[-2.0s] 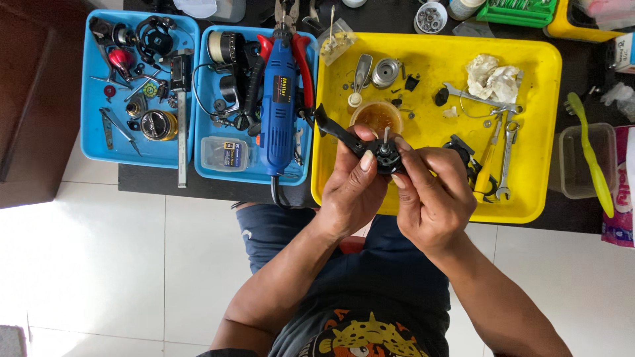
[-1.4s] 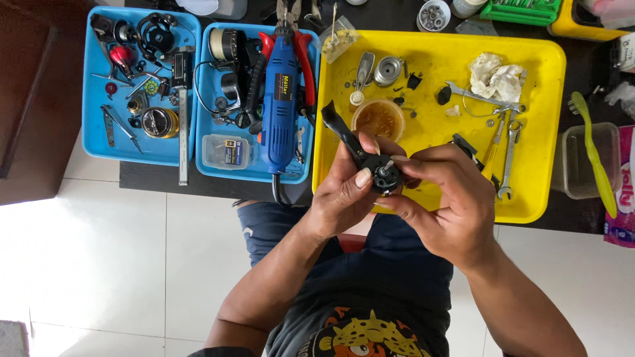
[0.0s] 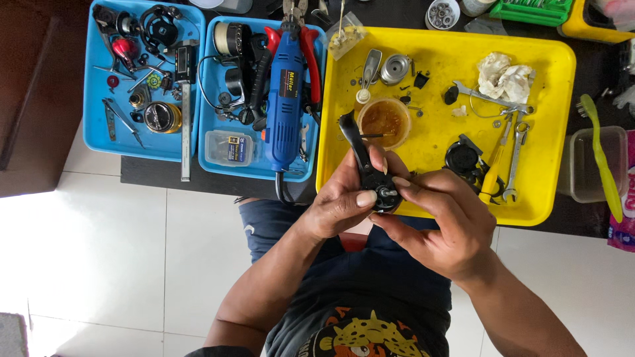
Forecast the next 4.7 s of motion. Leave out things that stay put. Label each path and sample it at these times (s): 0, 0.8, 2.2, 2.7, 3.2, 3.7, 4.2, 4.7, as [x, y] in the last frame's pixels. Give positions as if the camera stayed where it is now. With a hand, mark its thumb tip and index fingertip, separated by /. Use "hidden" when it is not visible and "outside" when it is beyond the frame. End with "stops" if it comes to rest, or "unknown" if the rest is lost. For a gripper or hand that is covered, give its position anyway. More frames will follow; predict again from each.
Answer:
black fishing reel body with metal shaft: [380, 186] [378, 188] [382, 189] [380, 189] [386, 191] [385, 196] [388, 204] [389, 205]
left hand: [370, 197]/[381, 169] [371, 184]/[380, 169] [372, 207]/[392, 169] [373, 206]/[390, 167] [373, 206]/[407, 156] [370, 218]/[406, 160] [378, 232]/[411, 155] [385, 235]/[413, 163]
right hand: [378, 217]/[405, 189] [373, 212]/[397, 185] [378, 214]/[393, 181] [377, 218]/[395, 182] [404, 202]/[400, 192] [405, 205]/[402, 197] [412, 216]/[410, 204] [411, 221]/[409, 208]

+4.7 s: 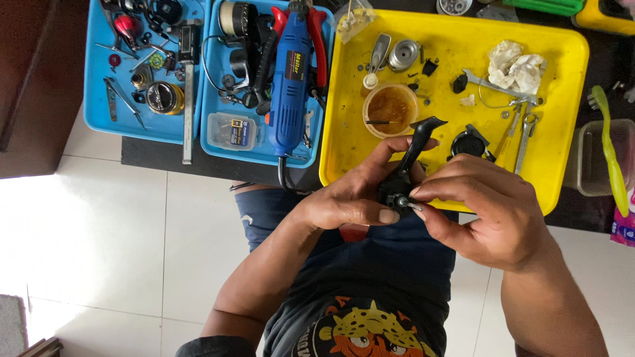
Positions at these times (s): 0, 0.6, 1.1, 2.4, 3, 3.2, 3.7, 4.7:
left hand: [391, 220]/[421, 148] [399, 219]/[423, 132] [401, 214]/[398, 120] [385, 191]/[401, 125] [387, 191]/[392, 127] [398, 211]/[385, 127] [402, 213]/[394, 127] [399, 216]/[390, 132]
right hand: [418, 207]/[417, 193] [426, 210]/[431, 199] [425, 202]/[434, 201] [412, 215]/[420, 194] [408, 206]/[429, 184] [422, 205]/[430, 182] [422, 209]/[429, 194] [420, 221]/[426, 208]

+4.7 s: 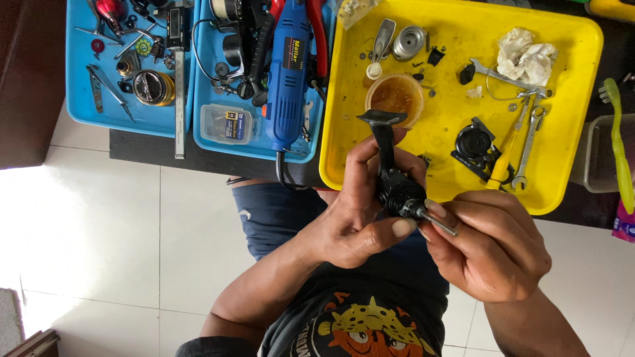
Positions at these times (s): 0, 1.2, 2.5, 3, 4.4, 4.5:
left hand: [407, 223]/[398, 134] [396, 213]/[401, 135] [394, 197]/[418, 138] [386, 193]/[413, 136] [390, 190]/[418, 138] [391, 189]/[418, 137]
right hand: [428, 227]/[434, 213] [417, 224]/[429, 207] [426, 211]/[434, 197] [426, 212]/[432, 192] [414, 209]/[434, 197] [414, 207]/[432, 199]

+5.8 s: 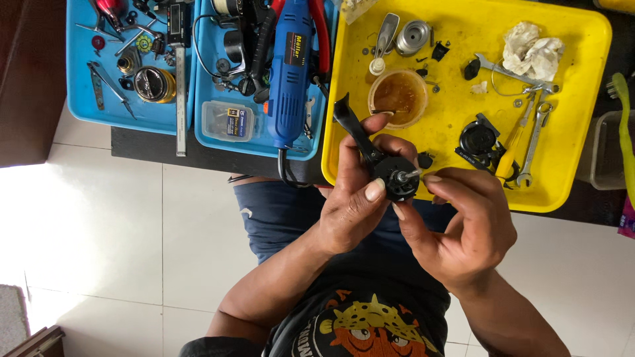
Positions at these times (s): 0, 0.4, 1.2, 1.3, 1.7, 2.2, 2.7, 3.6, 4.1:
black fishing reel body with metal shaft: [395, 175] [397, 184] [398, 186] [397, 185] [397, 189] [399, 191] stops
left hand: [378, 185]/[381, 119] [393, 195]/[410, 132] [394, 190]/[424, 143] [393, 192]/[421, 145] [393, 198]/[424, 148] [390, 200]/[425, 149] [390, 204]/[425, 148] [395, 200]/[428, 156] [399, 204]/[418, 153]
right hand: [402, 201]/[437, 183] [426, 206]/[418, 181] [421, 210]/[414, 186] [420, 211]/[411, 187] [418, 212]/[413, 181] [432, 215]/[419, 183] [422, 217]/[421, 182] [413, 231]/[421, 185] [400, 223]/[417, 180]

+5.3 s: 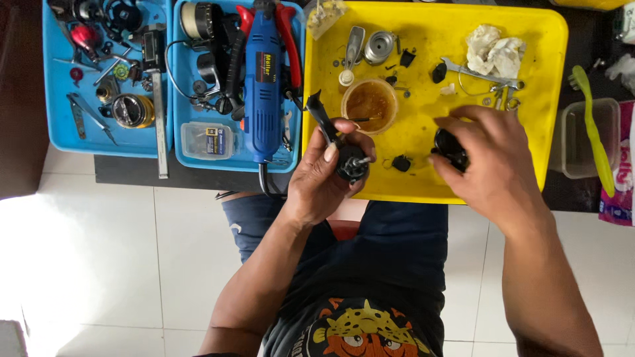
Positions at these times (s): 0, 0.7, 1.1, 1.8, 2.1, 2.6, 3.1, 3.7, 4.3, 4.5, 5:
black fishing reel body with metal shaft: [349, 159] [338, 168] [364, 173] [380, 175] [382, 170] [368, 168] [370, 163] [375, 165] [371, 161] [371, 161] [365, 167]
black cup-shaped reel rotor: [451, 148] [448, 149] [479, 151] [449, 154] [410, 170] [395, 177] [395, 166] [395, 173] [392, 171] [388, 172] [378, 179]
left hand: [334, 149]/[351, 127] [320, 151]/[359, 127] [352, 152]/[368, 133] [380, 156]/[382, 131] [377, 154]/[385, 128] [376, 155]/[382, 141] [363, 154]/[377, 128] [373, 154]/[379, 129] [369, 160]/[376, 139] [370, 165]/[373, 150] [366, 134]/[381, 142]
right hand: [429, 158]/[439, 117] [459, 164]/[437, 131] [488, 186]/[479, 105] [476, 187]/[450, 89] [412, 207]/[415, 118] [401, 221]/[412, 115] [398, 182]/[404, 168] [402, 153]/[407, 205] [397, 176]/[403, 181] [399, 184]/[399, 183] [396, 174]/[375, 165]

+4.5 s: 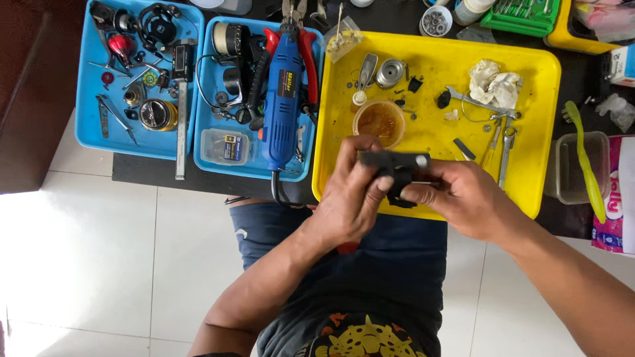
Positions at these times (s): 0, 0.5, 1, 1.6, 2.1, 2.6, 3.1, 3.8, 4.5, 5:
black fishing reel body with metal shaft: [387, 174] [378, 180] [391, 173] [388, 167] [381, 175] [375, 170] [380, 172] [388, 177] [390, 170] [373, 167]
black cup-shaped reel rotor: [401, 185] [395, 189] [402, 185] [396, 190] [402, 192] [390, 189] [389, 199] [378, 203] [379, 197] [389, 183]
left hand: [386, 176]/[389, 164] [382, 149]/[394, 157] [389, 172]/[391, 156] [381, 151]/[394, 156] [369, 161]/[387, 153] [362, 162]/[380, 154] [370, 156]/[393, 154] [389, 160]/[399, 170] [386, 155]/[402, 160] [364, 149]/[378, 147]
right hand: [409, 198]/[408, 198] [408, 187]/[390, 177] [407, 176]/[396, 187] [381, 213]/[390, 165] [375, 205]/[414, 178] [363, 200]/[410, 184] [368, 212]/[389, 179] [384, 218]/[369, 183] [377, 218]/[378, 176] [367, 196]/[403, 170]

